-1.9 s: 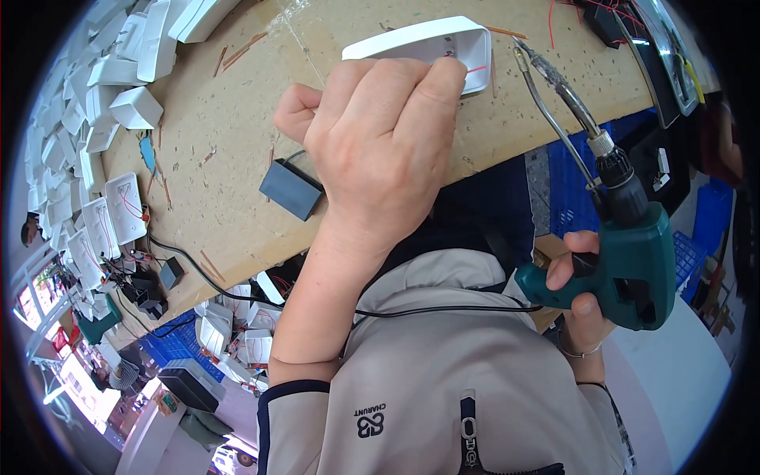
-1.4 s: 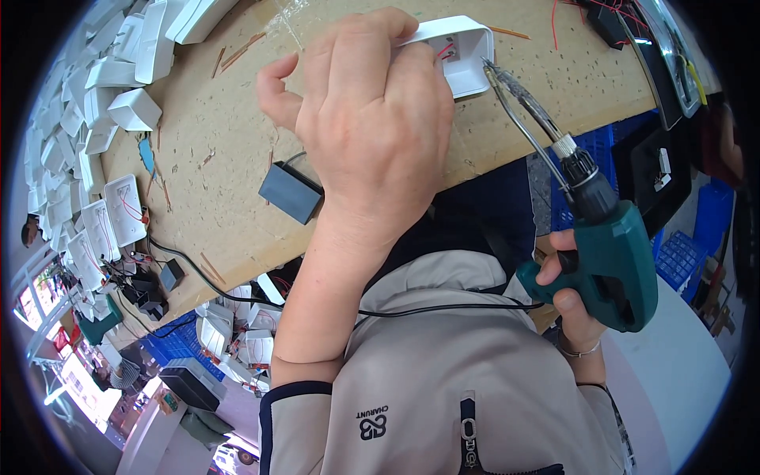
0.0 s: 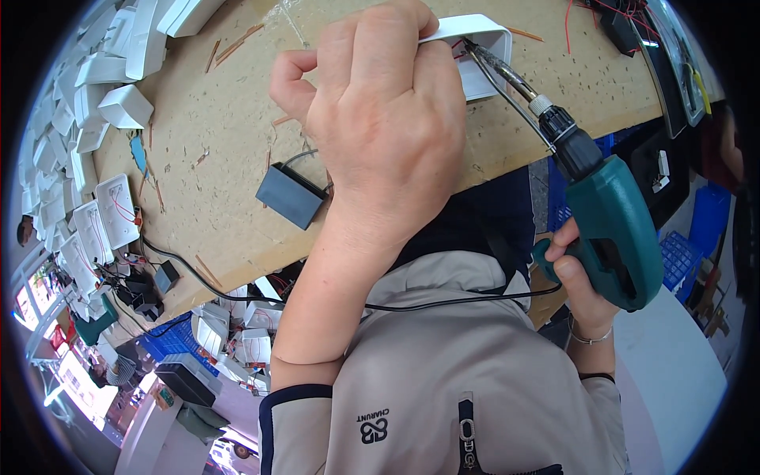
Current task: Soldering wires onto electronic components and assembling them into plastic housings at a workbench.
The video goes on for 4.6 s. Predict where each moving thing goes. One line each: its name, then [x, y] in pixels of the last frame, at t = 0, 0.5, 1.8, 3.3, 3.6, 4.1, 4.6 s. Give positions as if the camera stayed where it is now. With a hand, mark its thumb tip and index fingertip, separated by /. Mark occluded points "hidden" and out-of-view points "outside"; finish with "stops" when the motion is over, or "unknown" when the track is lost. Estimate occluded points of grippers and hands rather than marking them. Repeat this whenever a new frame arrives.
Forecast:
green soldering gun: [608, 220] [615, 223] [613, 228] [659, 235] [648, 213] [649, 204] [646, 197]
white plastic housing: hidden hidden hidden [123, 123] [55, 318] [77, 270] [71, 267]
black box with wired circuit board: hidden hidden hidden [221, 233] [122, 325] hidden hidden
right hand: [557, 262]/[571, 215] [562, 267]/[577, 212] [559, 271]/[572, 221] [619, 272]/[629, 199] [610, 248]/[619, 180] [609, 241]/[617, 175] [609, 241]/[615, 169]

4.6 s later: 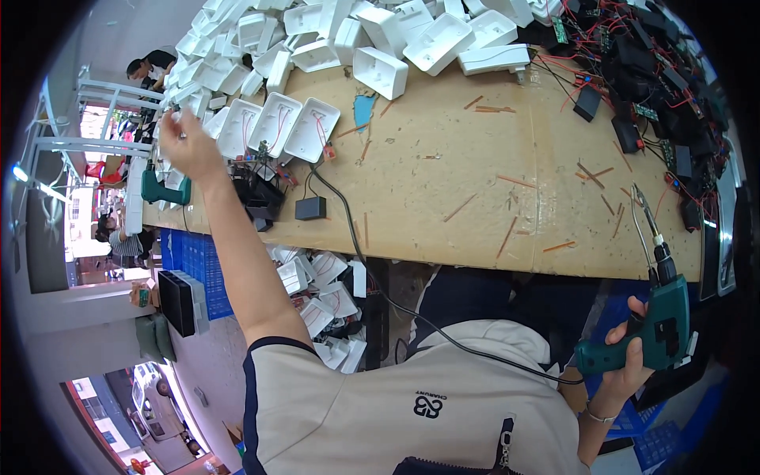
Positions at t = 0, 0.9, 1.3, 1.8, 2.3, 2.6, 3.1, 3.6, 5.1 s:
green soldering gun: [665, 317] [670, 316] [670, 325] [672, 328] [673, 317] [676, 317] [641, 263] [635, 264] [656, 279]
black box with wired circuit board: [587, 102] [587, 102] [587, 102] [586, 97] [502, 98] [478, 84] [471, 169] [448, 211] [450, 213]
left hand: [194, 104]/[183, 108] [567, 186]/[587, 167] [575, 118]/[581, 97] [567, 36]/[563, 33] outside outside [555, 215]/[566, 229] [566, 245]/[572, 240] [564, 270]/[576, 263]
right hand: [636, 338]/[653, 299] [642, 340]/[658, 301] [641, 347]/[658, 310] [644, 345]/[660, 311] [644, 339]/[660, 299] [648, 340]/[660, 296] [637, 309]/[612, 243] [629, 301]/[604, 245] [597, 291]/[638, 250]

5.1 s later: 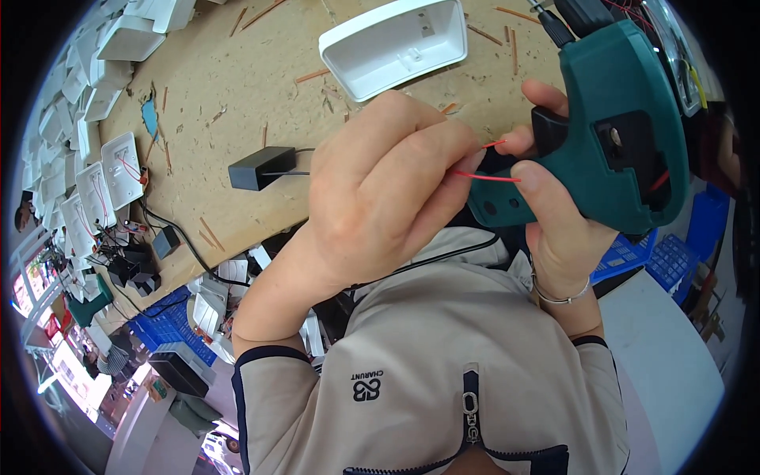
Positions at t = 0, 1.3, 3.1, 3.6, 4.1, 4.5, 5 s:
green soldering gun: [617, 119] [615, 233] [599, 174] [600, 175] [599, 178] [599, 178] [602, 189]
white plastic housing: [394, 45] [409, 34] hidden hidden [406, 33] stops
black box with wired circuit board: [262, 167] [288, 180] hidden hidden [285, 180] stops
left hand: [450, 155]/[460, 140] [428, 34]/[424, 25] unknown
right hand: [523, 166]/[566, 80] [561, 271]/[574, 210] [546, 224]/[561, 180] [544, 229]/[561, 178] [548, 232]/[563, 170] [546, 232]/[560, 171] [552, 239]/[562, 180]

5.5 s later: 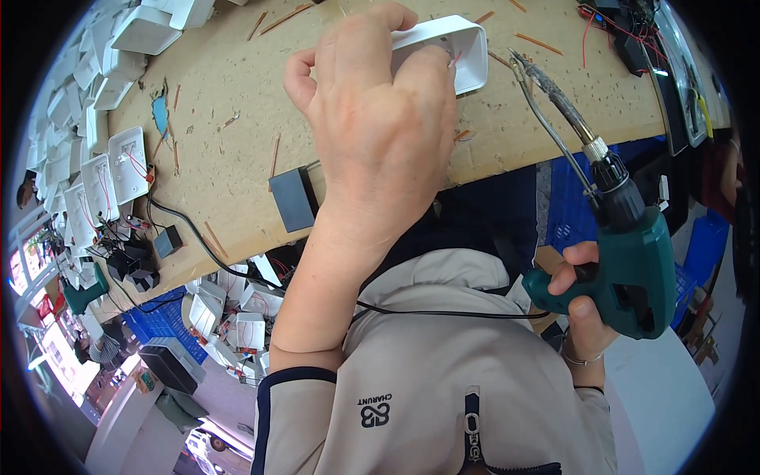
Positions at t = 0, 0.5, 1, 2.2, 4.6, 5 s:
green soldering gun: [633, 261] [633, 260] [632, 254] [599, 220] [597, 204] [600, 207]
left hand: [461, 59]/[461, 42] [454, 95]/[445, 72] [441, 87]/[436, 74] [421, 59]/[418, 53] [430, 59]/[432, 50] unknown
right hand: [579, 303]/[592, 233] [580, 301]/[589, 234] [579, 298]/[592, 231] [552, 266]/[557, 207] [540, 248]/[565, 176] [545, 251]/[565, 181]

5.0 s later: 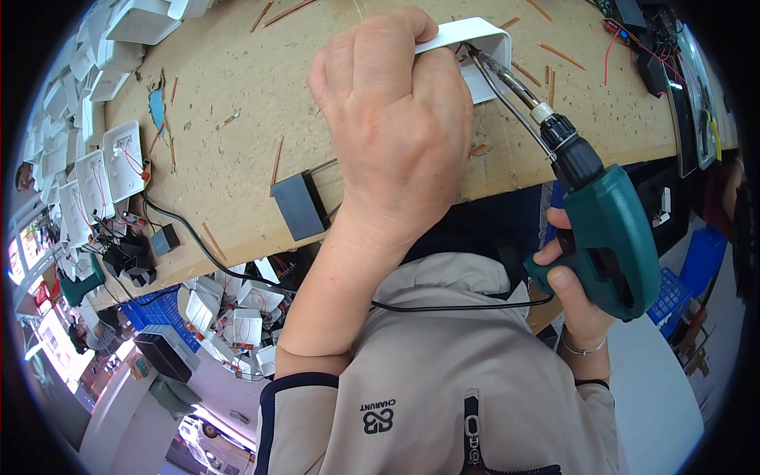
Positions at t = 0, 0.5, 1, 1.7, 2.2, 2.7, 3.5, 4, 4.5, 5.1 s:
green soldering gun: [609, 232] [609, 231] [610, 230] [624, 259] [645, 251] [664, 246] [663, 232] [663, 232] [665, 241] [665, 240]
white plastic housing: [450, 61] [451, 61] [451, 60] [443, 56] [443, 63] [129, 96] [58, 238] [52, 234] hidden hidden
black box with wired circuit board: [301, 204] [301, 204] [299, 206] [299, 204] [302, 198] [219, 253] [124, 251] hidden hidden hidden
white plastic housing: [142, 21] [142, 21] [142, 21] [142, 21] [142, 21] [142, 21] [142, 21] [92, 72] [334, 55] [502, 135]

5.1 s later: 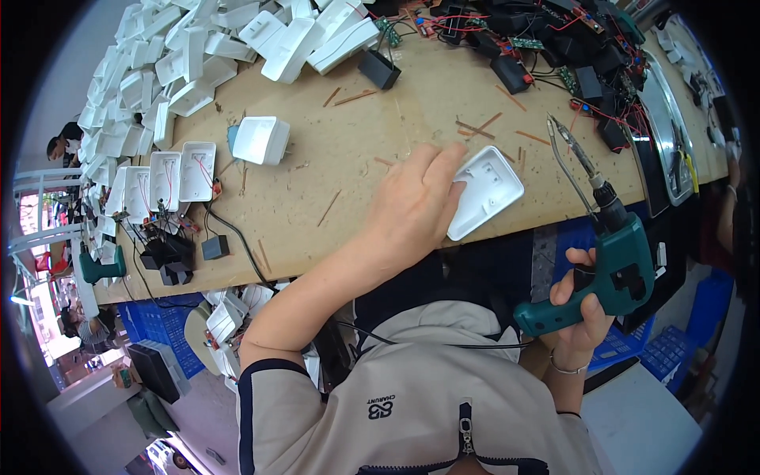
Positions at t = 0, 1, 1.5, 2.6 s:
green soldering gun: [621, 259] [635, 261] [626, 228] [574, 206]
white plastic housing: [481, 192] [472, 158] stops
black box with wired circuit board: [379, 69] [348, 91] [327, 108] [361, 227]
left hand: [461, 193]/[460, 157] [461, 25]/[458, 13] [353, 28]/[364, 13] [465, 234]/[489, 215]
right hand: [593, 299]/[593, 240] [606, 296]/[609, 241] [605, 272]/[590, 209] [575, 254]/[533, 195]

